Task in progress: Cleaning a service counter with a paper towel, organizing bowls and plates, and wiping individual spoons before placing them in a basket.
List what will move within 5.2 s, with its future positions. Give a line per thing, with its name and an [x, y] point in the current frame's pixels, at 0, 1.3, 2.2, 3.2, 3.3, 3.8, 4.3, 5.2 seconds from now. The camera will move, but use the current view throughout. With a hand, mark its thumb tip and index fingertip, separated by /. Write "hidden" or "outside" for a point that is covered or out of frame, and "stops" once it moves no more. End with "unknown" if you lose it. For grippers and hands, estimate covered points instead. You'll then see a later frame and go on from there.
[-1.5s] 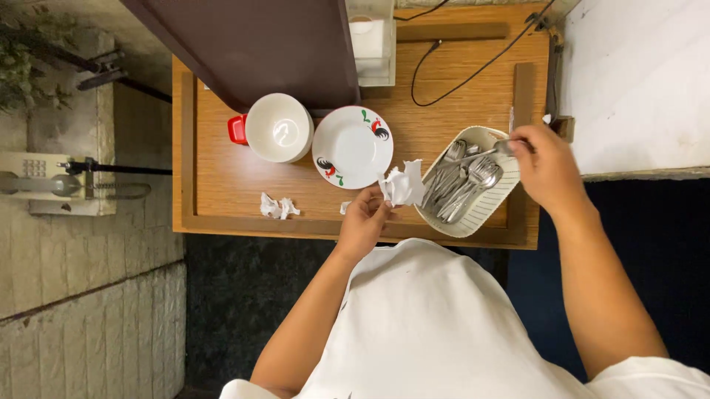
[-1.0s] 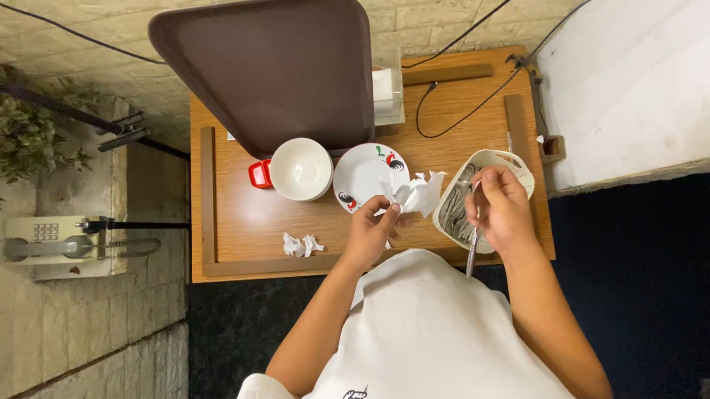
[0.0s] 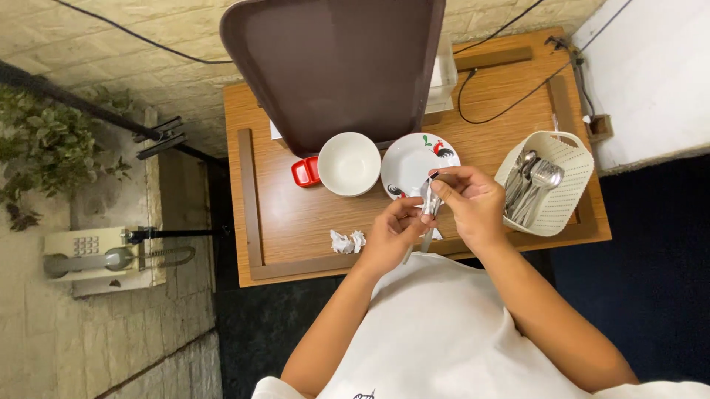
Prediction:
white paper towel: [429, 199] [491, 243] [522, 247] [595, 231] [614, 207] [572, 221] [558, 223] [573, 210]
metal spoon: [417, 227] [455, 239] [472, 253] [527, 256] [535, 260] [553, 273] [531, 268] [546, 255]
metal spoon: [430, 222] [469, 243] hidden hidden hidden hidden [551, 260] [568, 247]
left hand: [419, 221]/[421, 203] [468, 234]/[477, 248] [492, 242]/[493, 251] [532, 251]/[543, 261] [539, 256]/[552, 270] [557, 260]/[573, 277] [555, 266]/[552, 272] [564, 256]/[563, 255]
right hand: [436, 184]/[440, 175] [485, 275]/[490, 219] [534, 243]/[518, 239] [614, 225]/[611, 218] [631, 212]/[634, 205] [590, 258]/[571, 240] [589, 249]/[567, 242] [594, 217]/[577, 206]

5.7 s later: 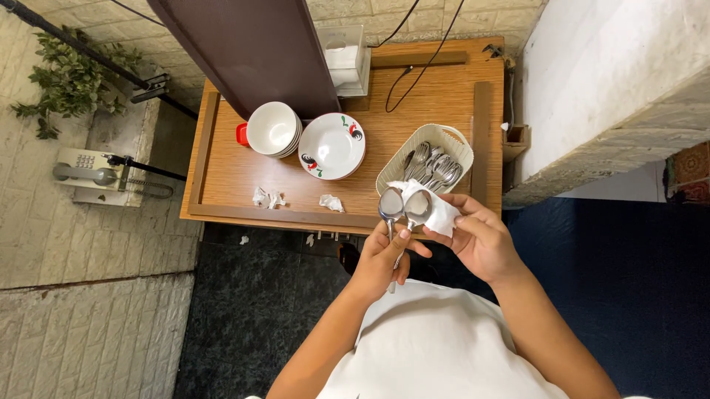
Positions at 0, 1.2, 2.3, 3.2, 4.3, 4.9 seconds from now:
white paper towel: [439, 213] [440, 214] [464, 187] [354, 162] [363, 127] [396, 120]
metal spoon: [390, 224] [415, 228] [404, 228] [332, 178] [340, 145] [352, 146]
metal spoon: [412, 223] [440, 227] [428, 228] [348, 193] [342, 168] [349, 170]
left hand: [404, 228]/[409, 235] [427, 242]/[430, 241] [416, 236]/[419, 236] [332, 180]/[343, 205] [320, 162]/[330, 181] [326, 161]/[338, 183]
right hand: [460, 216]/[438, 199] [438, 225]/[431, 219] [465, 196]/[460, 182] [372, 160]/[352, 167] [359, 139]/[361, 133] [384, 130]/[403, 119]

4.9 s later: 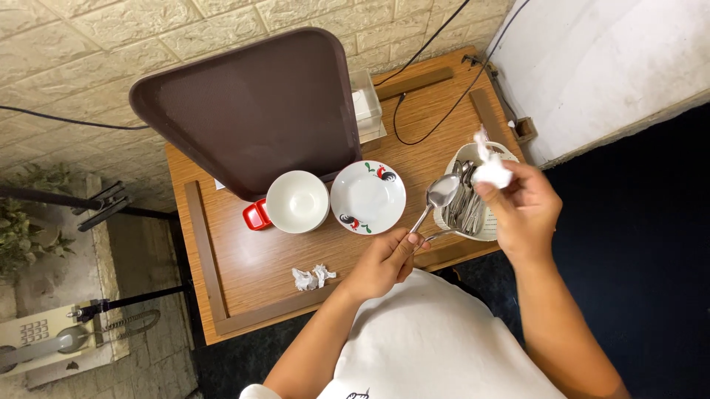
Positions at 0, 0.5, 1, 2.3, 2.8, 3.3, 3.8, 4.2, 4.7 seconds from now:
white paper towel: [490, 170] [453, 178] [456, 185] outside outside outside outside outside outside
metal spoon: [432, 207] [432, 215] [437, 218] [709, 209] outside outside outside outside outside
metal spoon: [439, 234] [442, 234] [444, 232] hidden outside outside outside outside outside
left hand: [414, 234]/[426, 250] [420, 235]/[429, 253] [428, 233]/[435, 253] [708, 245]/outside outside outside outside outside outside
right hand: [483, 183]/[496, 166] [477, 200]/[444, 189] [466, 213]/[445, 194] outside outside outside outside outside outside

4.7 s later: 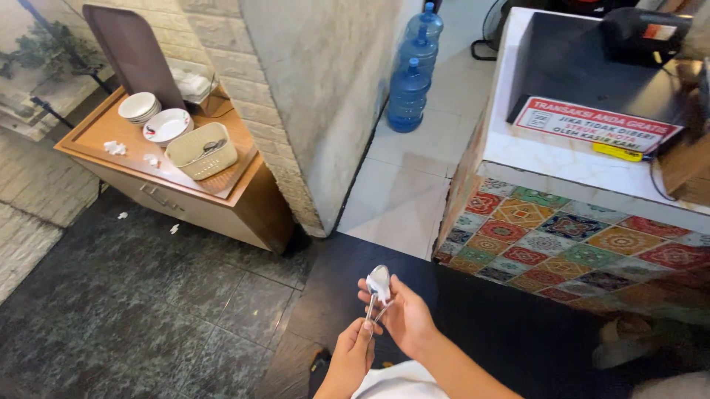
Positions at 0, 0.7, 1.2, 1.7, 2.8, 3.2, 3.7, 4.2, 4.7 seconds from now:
white paper towel: [378, 286] [423, 315] [417, 305] [424, 304] [409, 279] [412, 275] [414, 301] [420, 297] [431, 293]
metal spoon: [374, 297] [417, 317] [414, 312] [423, 311] [407, 307] [422, 312] [404, 303] [413, 313] [414, 317]
metal spoon: [383, 310] [422, 337] [424, 329] [428, 334] [419, 323] [430, 334] [410, 324] [420, 335] [426, 337]
left hand: [367, 323]/[380, 335] [407, 338]/[414, 356] [406, 336]/[415, 351] [416, 331]/[423, 347] [403, 332]/[410, 347] [413, 336]/[420, 352] [402, 329]/[410, 343] [406, 337]/[413, 352] [408, 338]/[412, 351]
right hand: [396, 278]/[371, 280] [445, 298]/[418, 299] [438, 298]/[418, 290] [439, 311]/[427, 291] [446, 282]/[424, 274] [445, 289]/[421, 282] [437, 299]/[415, 294] [436, 301]/[427, 289] [426, 297]/[433, 292]

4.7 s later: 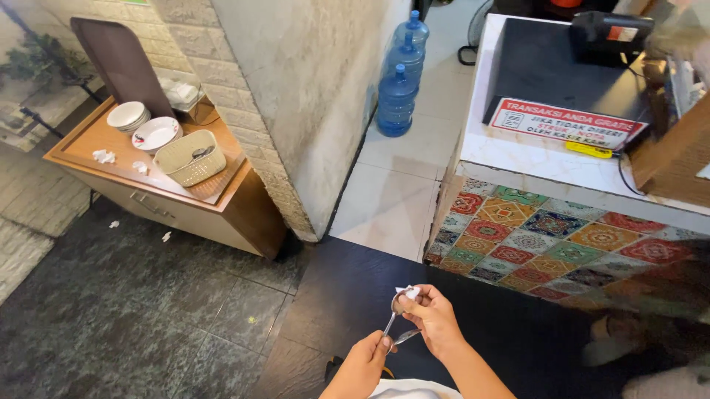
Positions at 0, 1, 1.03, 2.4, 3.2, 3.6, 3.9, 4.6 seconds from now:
white paper towel: [409, 293] [216, 274] [207, 277] [159, 359] [286, 266] [339, 276] [425, 283] [494, 322]
metal spoon: [393, 317] [202, 326] [194, 334] [173, 358] [295, 306] [343, 302] [414, 316] [471, 343]
metal spoon: [404, 337] [226, 342] [218, 347] [194, 361] [307, 319] [355, 312] [429, 330] [485, 361]
left hand: [387, 338]/[391, 351] [206, 361]/[231, 366] [200, 366]/[226, 369] [182, 385]/[208, 381] [290, 331]/[301, 346] [340, 322]/[350, 338] [410, 337]/[419, 355] [468, 365]/[473, 383]
right hand: [404, 297]/[412, 292] [207, 256]/[208, 265] [199, 259]/[203, 271] [160, 302]/[138, 354] [301, 281]/[290, 266] [355, 290]/[349, 284] [431, 304]/[426, 291] [504, 349]/[500, 338]

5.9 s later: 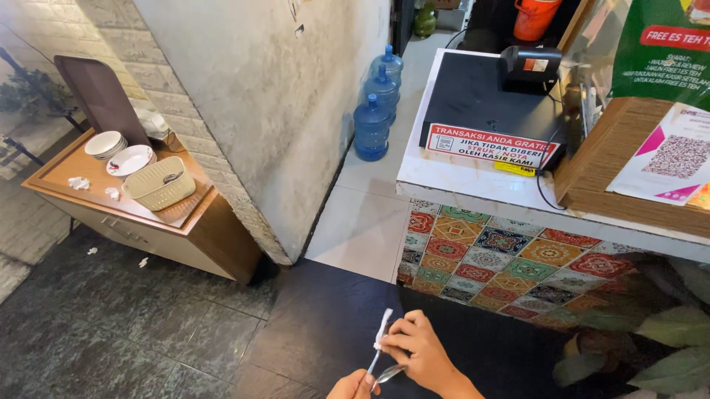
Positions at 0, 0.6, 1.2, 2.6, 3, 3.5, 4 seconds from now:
white paper towel: [383, 328] [368, 331] [357, 334] [316, 302] [272, 288] [264, 284] [267, 291]
metal spoon: [375, 359] [367, 363] [365, 364] [326, 336] [287, 321] [274, 313] [278, 319]
metal spoon: [388, 374] [379, 380] [377, 379] [339, 348] [298, 335] [281, 328] [285, 333]
left hand: [371, 374]/[373, 389] [361, 376]/[364, 393] [360, 378]/[362, 393] [323, 348]/[327, 363] [279, 335]/[281, 349] [264, 327]/[265, 342] [269, 331]/[269, 348]
right hand: [383, 352]/[381, 343] [375, 351]/[372, 345] [364, 350]/[364, 343] [315, 319]/[315, 316] [265, 304]/[267, 301] [258, 300]/[260, 295] [265, 303]/[268, 300]

